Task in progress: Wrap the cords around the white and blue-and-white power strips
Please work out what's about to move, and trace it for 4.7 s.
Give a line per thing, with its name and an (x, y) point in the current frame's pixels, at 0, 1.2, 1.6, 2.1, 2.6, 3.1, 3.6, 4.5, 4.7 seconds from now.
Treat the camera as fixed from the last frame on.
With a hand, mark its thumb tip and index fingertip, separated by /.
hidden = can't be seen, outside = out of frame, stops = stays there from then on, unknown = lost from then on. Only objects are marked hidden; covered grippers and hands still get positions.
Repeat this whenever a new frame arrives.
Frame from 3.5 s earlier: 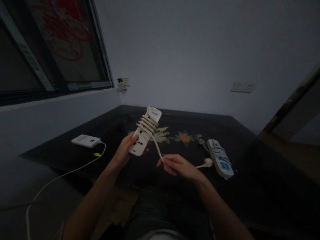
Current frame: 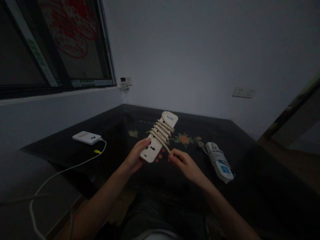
white power strip with cord: (159, 137) (188, 177) (183, 187) (172, 164) (173, 148) (174, 148) (174, 149) (172, 153) (175, 158)
left hand: (152, 140)/(159, 142) (171, 175)/(178, 175) (173, 189)/(169, 187) (170, 164)/(169, 155) (168, 152)/(169, 148) (171, 155)/(172, 150) (171, 161)/(172, 151) (169, 164)/(168, 152) (173, 168)/(172, 156)

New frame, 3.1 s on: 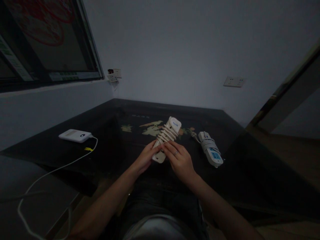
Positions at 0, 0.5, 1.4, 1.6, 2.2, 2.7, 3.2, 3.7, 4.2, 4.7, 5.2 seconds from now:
white power strip with cord: (167, 139) (167, 140) (165, 144) (168, 149) (174, 153) (174, 153) (186, 152) (189, 156) (186, 156) (187, 154) (189, 152)
left hand: (164, 146)/(165, 141) (164, 151)/(165, 142) (162, 155)/(161, 144) (166, 158)/(165, 147) (174, 162)/(173, 152) (173, 158)/(176, 155) (188, 158)/(188, 153) (193, 149)/(186, 141) (192, 151)/(186, 145) (193, 150)/(184, 142) (195, 147)/(188, 141)
right hand: (168, 155)/(160, 147) (170, 158)/(160, 152) (169, 162)/(178, 148) (170, 165)/(174, 149) (176, 167)/(179, 153) (178, 166)/(181, 154) (191, 162)/(192, 153) (199, 160)/(197, 153) (188, 163)/(195, 153) (194, 162)/(196, 154) (195, 160)/(199, 153)

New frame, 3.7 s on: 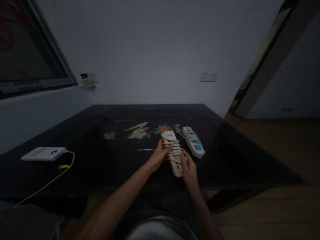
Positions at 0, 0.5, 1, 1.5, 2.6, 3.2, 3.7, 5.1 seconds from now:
white power strip with cord: (173, 153) (170, 153) (170, 151) (172, 149) (177, 150) (181, 145) stops
left hand: (174, 146)/(169, 138) (174, 147)/(169, 142) (174, 147)/(167, 140) (176, 143)/(171, 139) (179, 152)/(182, 144) (182, 145)/(184, 140) (183, 147)/(185, 140) (178, 155)/(177, 148)
right hand: (182, 155)/(181, 149) (172, 159)/(179, 149) (177, 158)/(179, 150) (178, 156)/(182, 148) (179, 154)/(187, 144) (194, 148)/(197, 140) (194, 149)/(197, 141) (180, 160)/(182, 150)

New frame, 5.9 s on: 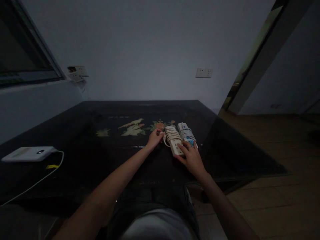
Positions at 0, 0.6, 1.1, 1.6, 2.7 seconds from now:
left hand: (164, 133)/(163, 132) (165, 134)/(162, 132) (165, 136)/(164, 133) (163, 135)/(166, 135) (161, 142)/(161, 139)

